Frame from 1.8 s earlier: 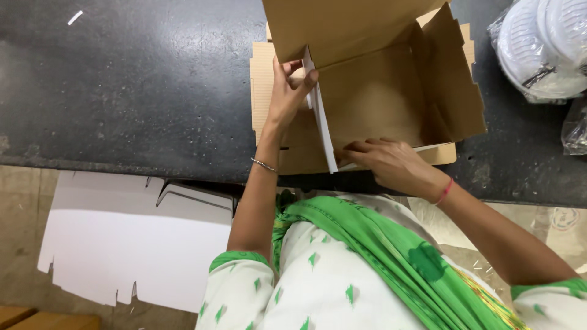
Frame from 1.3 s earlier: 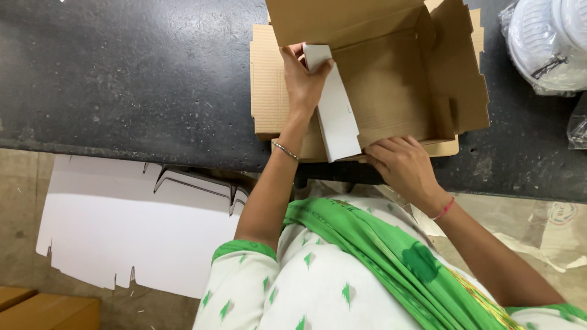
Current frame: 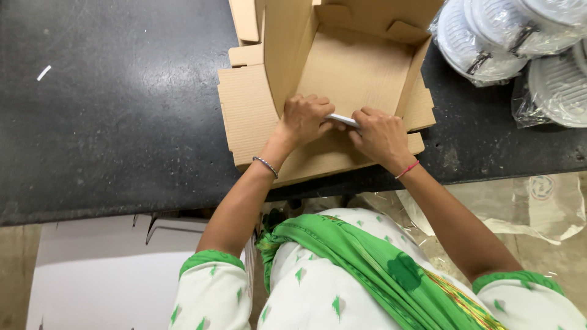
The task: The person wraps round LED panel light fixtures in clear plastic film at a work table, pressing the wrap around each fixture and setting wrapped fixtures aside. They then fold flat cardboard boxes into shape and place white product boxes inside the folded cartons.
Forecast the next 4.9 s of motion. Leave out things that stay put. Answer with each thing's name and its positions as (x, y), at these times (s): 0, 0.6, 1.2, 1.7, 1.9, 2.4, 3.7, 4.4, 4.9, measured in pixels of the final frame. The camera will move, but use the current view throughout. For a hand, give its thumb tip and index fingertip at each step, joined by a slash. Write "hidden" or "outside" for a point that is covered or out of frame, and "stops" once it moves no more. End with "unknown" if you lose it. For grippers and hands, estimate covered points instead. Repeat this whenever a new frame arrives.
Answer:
white folding cardboard box: (353, 69) (325, 75) (313, 76) (309, 75) (311, 76) (306, 73) (312, 91) stops
plastic-wrapped round LED panel light: (559, 7) (559, 7) (559, 7) (559, 7) (559, 7) (559, 7) outside (313, 86) (310, 94)
left hand: (333, 123)/(324, 116) (315, 130)/(309, 95) (332, 133)/(319, 117) (324, 130)/(324, 128) (319, 118)/(314, 105) (339, 121)/(326, 120) (351, 138)/(353, 123) (254, 123)/(247, 109) (231, 65)/(179, 38)
right hand: (353, 130)/(358, 124) (423, 76)/(394, 58) (403, 99)/(387, 89) (380, 91)/(368, 91) (380, 87)/(368, 80) (350, 118)/(352, 101) (563, 29)/outside (346, 122)/(340, 95) (384, 10)/outside

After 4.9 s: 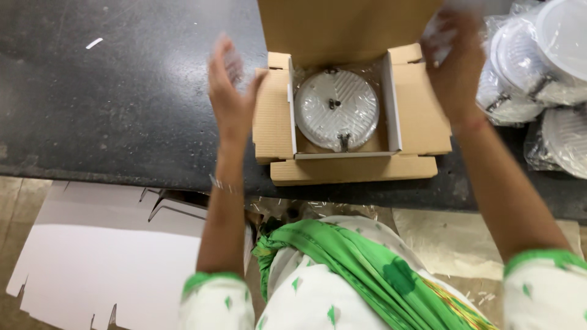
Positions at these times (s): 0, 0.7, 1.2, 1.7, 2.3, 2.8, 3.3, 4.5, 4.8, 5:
white folding cardboard box: (341, 108) (344, 108) (342, 109) (347, 91) (350, 32) (350, 29) (354, 26) (355, 36) stops
left hand: (270, 70)/(228, 38) (291, 79)/(293, 54) (303, 172)/(298, 129) (302, 112)/(268, 57) outside outside outside (348, 196)/(367, 148) (281, 71)/(271, 60) (283, 66)/(281, 64)
right hand: (417, 47)/(437, 22) (416, 78)/(418, 58) (393, 164)/(392, 125) (427, 103)/(426, 70) outside outside outside (426, 29)/(433, 9) (424, 28)/(430, 10) (423, 25)/(429, 9)

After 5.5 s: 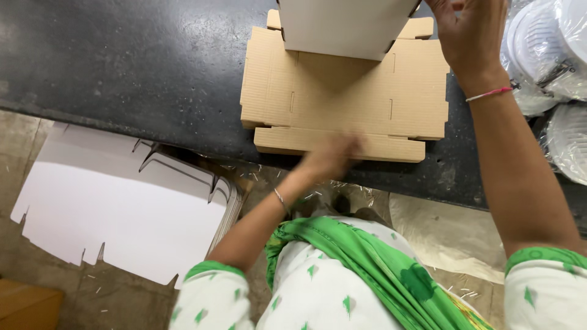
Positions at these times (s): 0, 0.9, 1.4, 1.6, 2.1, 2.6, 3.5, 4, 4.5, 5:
white folding cardboard box: (344, 23) (236, 66) (67, 57) (55, 41) (74, 24) stops
white folding cardboard box: (343, 87) (343, 87) (343, 87) (343, 87) (343, 87) (341, 82) (346, 83) (341, 80) (344, 78) (350, 73)
left hand: (352, 154)/(359, 142) (241, 100)/(233, 102) (177, 92)/(132, 72) (144, 84)/(110, 60) (163, 76)/(132, 64) (262, 115)/(239, 97) (265, 122)/(269, 113) (270, 117)/(238, 101) (254, 118)/(230, 99) (241, 113)/(242, 101)
right hand: outside (438, 91)/(425, 99) (368, 100)/(362, 107) (355, 106)/(350, 113) (451, 124)/(468, 114) (435, 122)/(458, 108) (434, 133)/(440, 117) (449, 124)/(469, 105) (449, 123)/(466, 107) (449, 129)/(446, 120)

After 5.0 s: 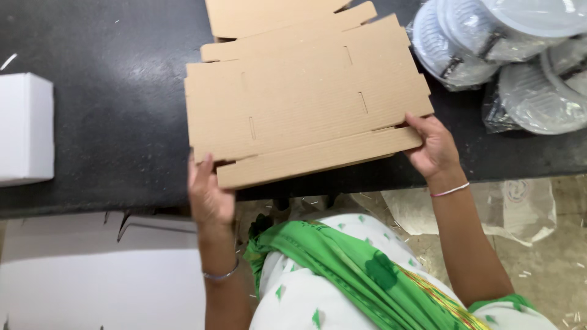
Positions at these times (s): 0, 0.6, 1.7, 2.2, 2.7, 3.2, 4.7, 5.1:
white folding cardboard box: (305, 92) (307, 91) (307, 97) (308, 104) (312, 101) (305, 104) (308, 95) (306, 100)
left hand: (206, 158)/(204, 144) (285, 143)/(269, 118) (261, 66)/(245, 47) (278, 60)/(274, 57) (275, 40)/(271, 44) (226, 20)/(245, 39) (201, 53)/(218, 40) (223, 29)/(252, 39)
right hand: (415, 113)/(410, 104) (356, 133)/(368, 105) (342, 58)/(366, 26) (329, 50)/(334, 43) (346, 18)/(341, 36) outside/(340, 25) (328, 148)/(321, 144) (328, 149)/(322, 145)

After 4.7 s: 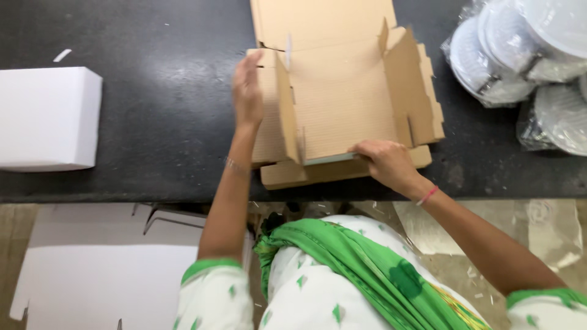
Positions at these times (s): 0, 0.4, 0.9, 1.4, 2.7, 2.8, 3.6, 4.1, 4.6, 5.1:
white folding cardboard box: (347, 103) (342, 107) (347, 105) (353, 109) (372, 89) (372, 88) (338, 95) (335, 86) (335, 81) (331, 84)
left hand: (251, 56)/(263, 47) (267, 37)/(290, 48) (291, 69)/(279, 60) (312, 80)/(285, 70) (351, 138)/(341, 127) (350, 136)/(340, 127) (286, 105)/(290, 103) (352, 147)/(344, 144) (337, 119)/(329, 99) (356, 129)/(337, 129)
right hand: (359, 155)/(352, 151) (359, 156)/(352, 152) (360, 163)/(335, 149) (353, 165)/(346, 163) (367, 142)/(372, 136) (365, 141)/(369, 136) (410, 132)/(399, 119) (413, 120)/(389, 115) (388, 98)/(365, 76) (358, 128)/(368, 114)

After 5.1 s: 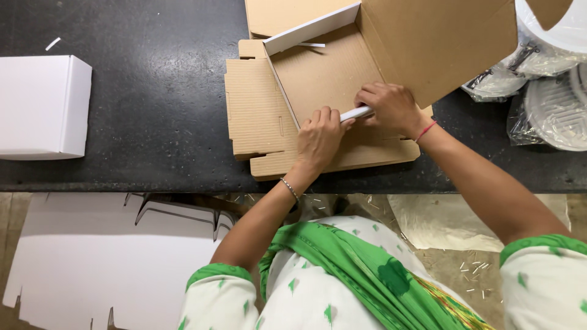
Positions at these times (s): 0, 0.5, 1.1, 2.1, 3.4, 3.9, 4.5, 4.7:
white folding cardboard box: (326, 75) (344, 102) (344, 102) (342, 92) (347, 95) (348, 97) (348, 84) (347, 33)
plastic-wrapped round LED panel light: (561, 29) (561, 29) (561, 29) outside (343, 95) hidden hidden hidden
left hand: (351, 121)/(332, 121) (381, 163)/(373, 117) (343, 156)/(349, 151) (350, 143)/(351, 142) (300, 8)/outside (299, 142)/(300, 116) (304, 134)/(287, 86) (291, 38)/outside
right hand: (352, 121)/(363, 107) (408, 72)/(393, 54) (411, 139)/(409, 131) outside unknown

